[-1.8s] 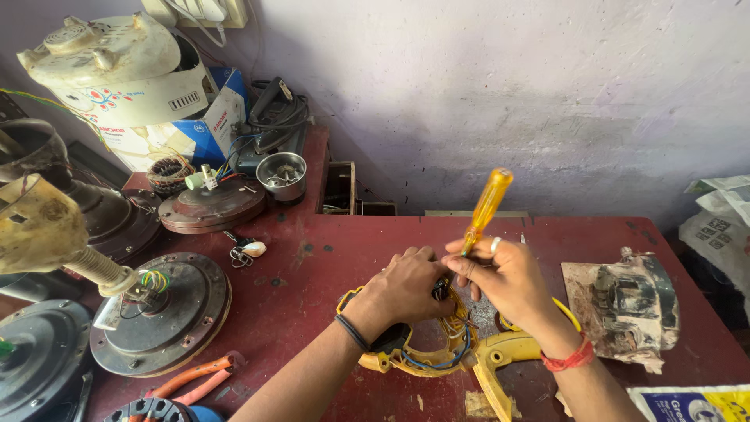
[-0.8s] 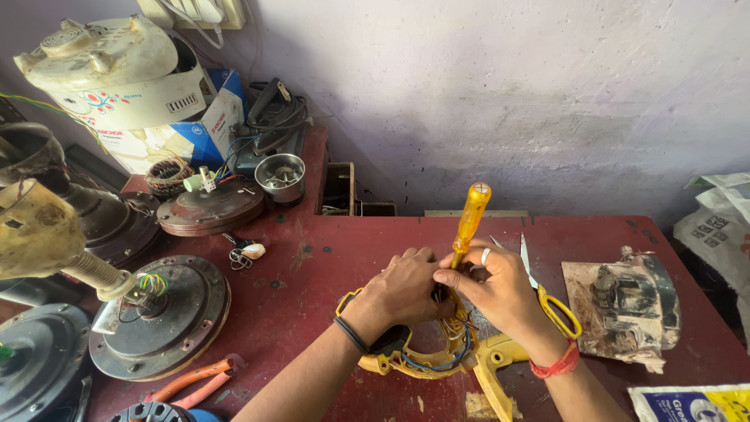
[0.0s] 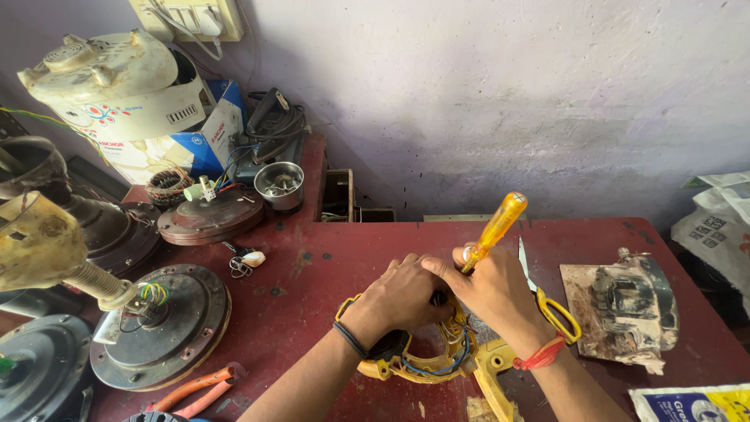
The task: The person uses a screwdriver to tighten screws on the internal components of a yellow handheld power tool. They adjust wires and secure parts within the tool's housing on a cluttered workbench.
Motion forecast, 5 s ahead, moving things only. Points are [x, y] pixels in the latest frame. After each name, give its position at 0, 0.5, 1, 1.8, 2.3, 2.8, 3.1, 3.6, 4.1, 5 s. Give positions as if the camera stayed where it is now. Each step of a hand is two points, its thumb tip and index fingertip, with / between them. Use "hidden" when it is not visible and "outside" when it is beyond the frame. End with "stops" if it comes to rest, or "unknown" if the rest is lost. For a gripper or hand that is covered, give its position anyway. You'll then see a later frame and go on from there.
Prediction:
yellow screwdriver: [483, 246] [494, 257] [453, 236] [493, 250] [487, 250] [504, 246] [494, 285] [461, 293] [476, 280] [518, 245]
left hand: [445, 317]/[446, 287] [448, 316]/[443, 283] [446, 316]/[433, 278] [447, 324]/[434, 260] [448, 326]/[436, 265] [441, 315]/[440, 264] [428, 290]/[436, 257] [430, 290]/[440, 260] [447, 312]/[441, 263] [449, 317]/[442, 272]
right hand: [428, 266]/[479, 278] [432, 274]/[455, 253] [456, 269]/[443, 258] [471, 274]/[468, 264] [465, 275]/[467, 267] [496, 275]/[492, 275] [475, 311]/[471, 307] [457, 311]/[478, 314] [455, 305]/[456, 301] [509, 270]/[490, 268]

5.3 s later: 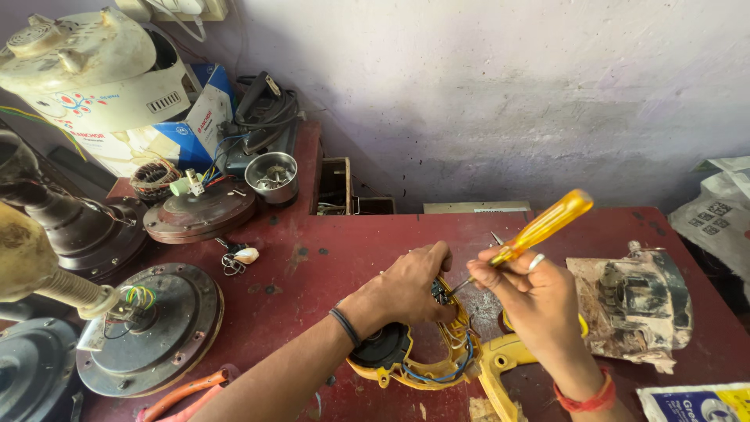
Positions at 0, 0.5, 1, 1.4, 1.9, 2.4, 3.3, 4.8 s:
yellow screwdriver: [518, 246] [508, 255] [516, 255] [519, 257] [511, 253] [495, 247] [467, 257] [493, 251]
right hand: [483, 273]/[483, 255] [473, 275]/[471, 264] [483, 277]/[478, 262] [482, 279]/[477, 265] [476, 279]/[476, 270] [463, 279]/[471, 267] [456, 286]/[448, 276] [512, 248]/[481, 209]

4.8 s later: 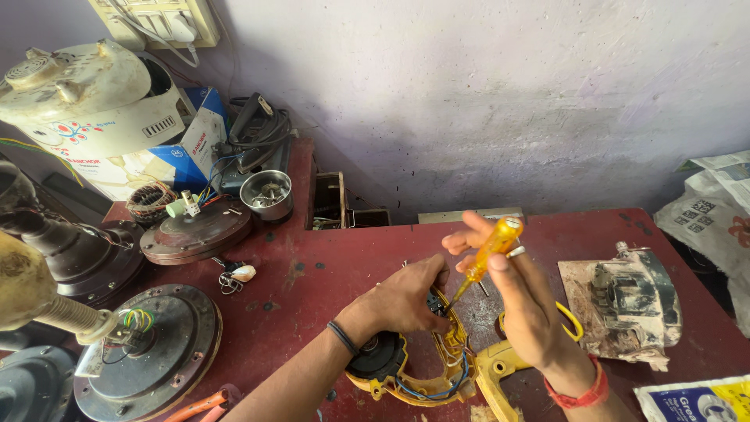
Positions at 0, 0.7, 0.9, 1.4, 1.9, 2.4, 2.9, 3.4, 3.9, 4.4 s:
yellow screwdriver: [483, 260] [465, 271] [465, 267] [461, 270] [459, 270] [466, 268] [468, 272] [469, 265] [475, 262] [453, 268]
open yellow power tool housing with motor and wires: [408, 346] [409, 348] [409, 346] [410, 346] [409, 345] [411, 347] [410, 347] [407, 338] [407, 338] [420, 307]
left hand: [447, 331]/[439, 283] [447, 332]/[441, 283] [446, 330]/[438, 288] [449, 329]/[440, 283] [449, 331]/[444, 285] [450, 330]/[443, 285] [449, 331]/[444, 287] [399, 250]/[407, 223] [337, 223]/[343, 223] [409, 267]/[410, 259]
right hand: [500, 256]/[470, 220] [441, 296]/[464, 225] [475, 260]/[463, 217] [469, 262]/[468, 238] [471, 259]/[465, 235] [479, 255]/[478, 236] [480, 260]/[483, 238] [473, 247]/[474, 221] [484, 258]/[485, 225] [457, 278]/[447, 254]

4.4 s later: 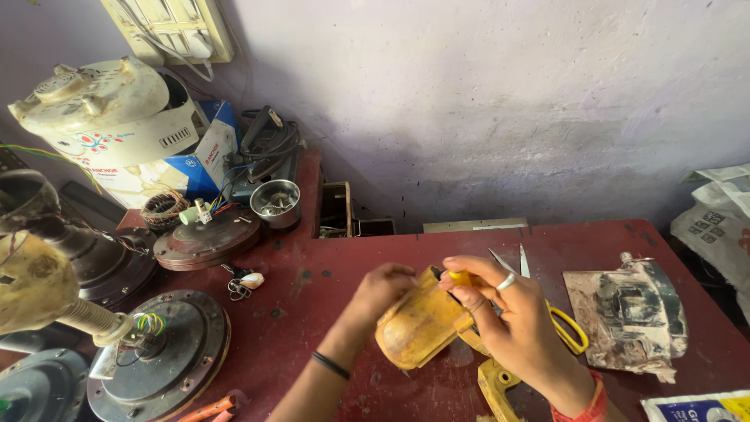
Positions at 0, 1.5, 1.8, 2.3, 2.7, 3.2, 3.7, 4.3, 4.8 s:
yellow screwdriver: [457, 280] [506, 275] [503, 284] [490, 290] [483, 292] [467, 296] [471, 296] [532, 344] [529, 355]
open yellow power tool housing with motor and wires: [424, 319] [397, 334] [398, 337] [397, 338] [398, 338] [399, 341] [398, 340] [405, 347] [405, 347]
left hand: [414, 279]/[415, 271] [443, 378]/[439, 368] [463, 397]/[441, 359] [467, 391]/[440, 355] [467, 402]/[438, 354] [465, 401]/[438, 358] [466, 399]/[438, 355] [339, 253]/[353, 261] [360, 230]/[379, 234]
right hand: [461, 291]/[451, 266] [523, 265]/[560, 232] [512, 273]/[543, 239] [509, 283]/[525, 252] [506, 282]/[526, 249] [489, 288]/[493, 255] [490, 285]/[497, 253] [529, 305]/[532, 280] [475, 320]/[483, 287]

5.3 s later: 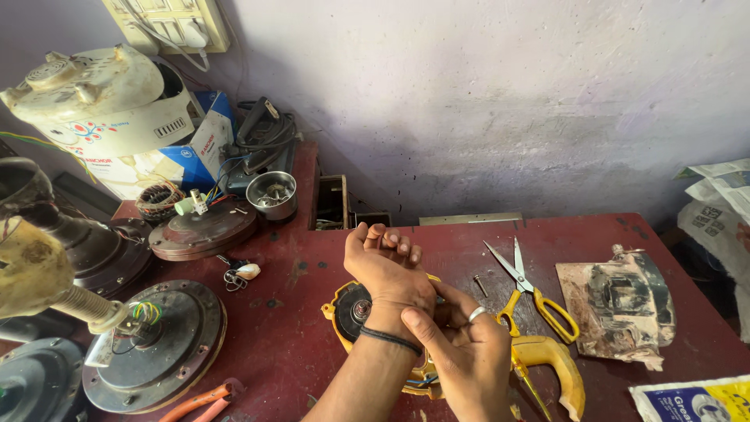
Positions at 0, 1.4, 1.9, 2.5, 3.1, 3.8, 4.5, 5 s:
open yellow power tool housing with motor and wires: [393, 328] [397, 325] [397, 329] [410, 348] [410, 348] [410, 348] [379, 313] [350, 304]
left hand: [362, 224]/[379, 234] [311, 267]/[322, 270] [322, 247]/[325, 252] [351, 225]/[346, 226] [348, 241]/[348, 238] [337, 248]/[350, 253] [328, 276]/[335, 264] [291, 274]/[297, 261]
right hand: [415, 314]/[428, 286] [459, 345]/[452, 343] [473, 353]/[462, 342] [480, 359]/[470, 349] [487, 352]/[476, 345] [483, 309]/[478, 301] [422, 309]/[412, 301] [391, 290]/[392, 244]

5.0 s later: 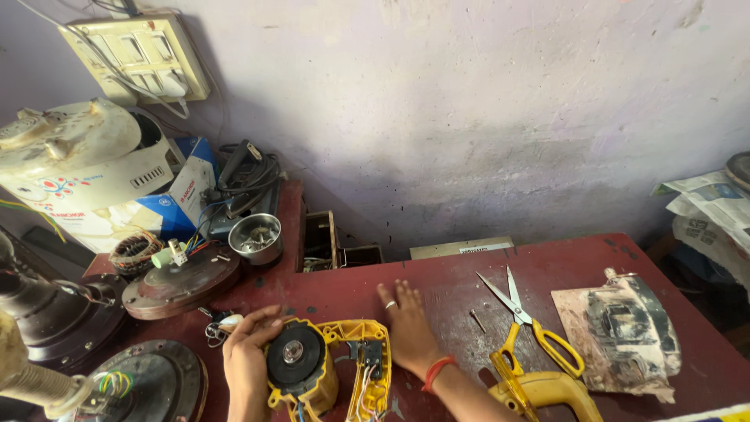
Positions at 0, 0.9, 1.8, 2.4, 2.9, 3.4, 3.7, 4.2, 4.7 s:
yellow screwdriver: [513, 384] [513, 384] [513, 384] [513, 384] [524, 394] [508, 309] [460, 292] [456, 284] [448, 283]
open yellow power tool housing with motor and wires: [330, 369] [370, 327] [331, 352] [334, 405] outside [335, 384] [360, 336] [373, 339] [366, 346]
left hand: [275, 322]/[281, 307] [319, 294]/[332, 283] [391, 372]/[388, 354] [360, 367]/[353, 367] [371, 311]/[366, 303] [417, 326]/[433, 307] [424, 318]/[443, 302] [430, 319]/[445, 305] [423, 322]/[439, 311]
right hand: [383, 328]/[380, 279] [449, 317]/[439, 306] [433, 366]/[426, 351] [477, 342]/[472, 327] [506, 391]/[520, 372] [543, 299]/[537, 281] [489, 279]/[496, 257] [474, 270]/[487, 252] [457, 269]/[475, 250]

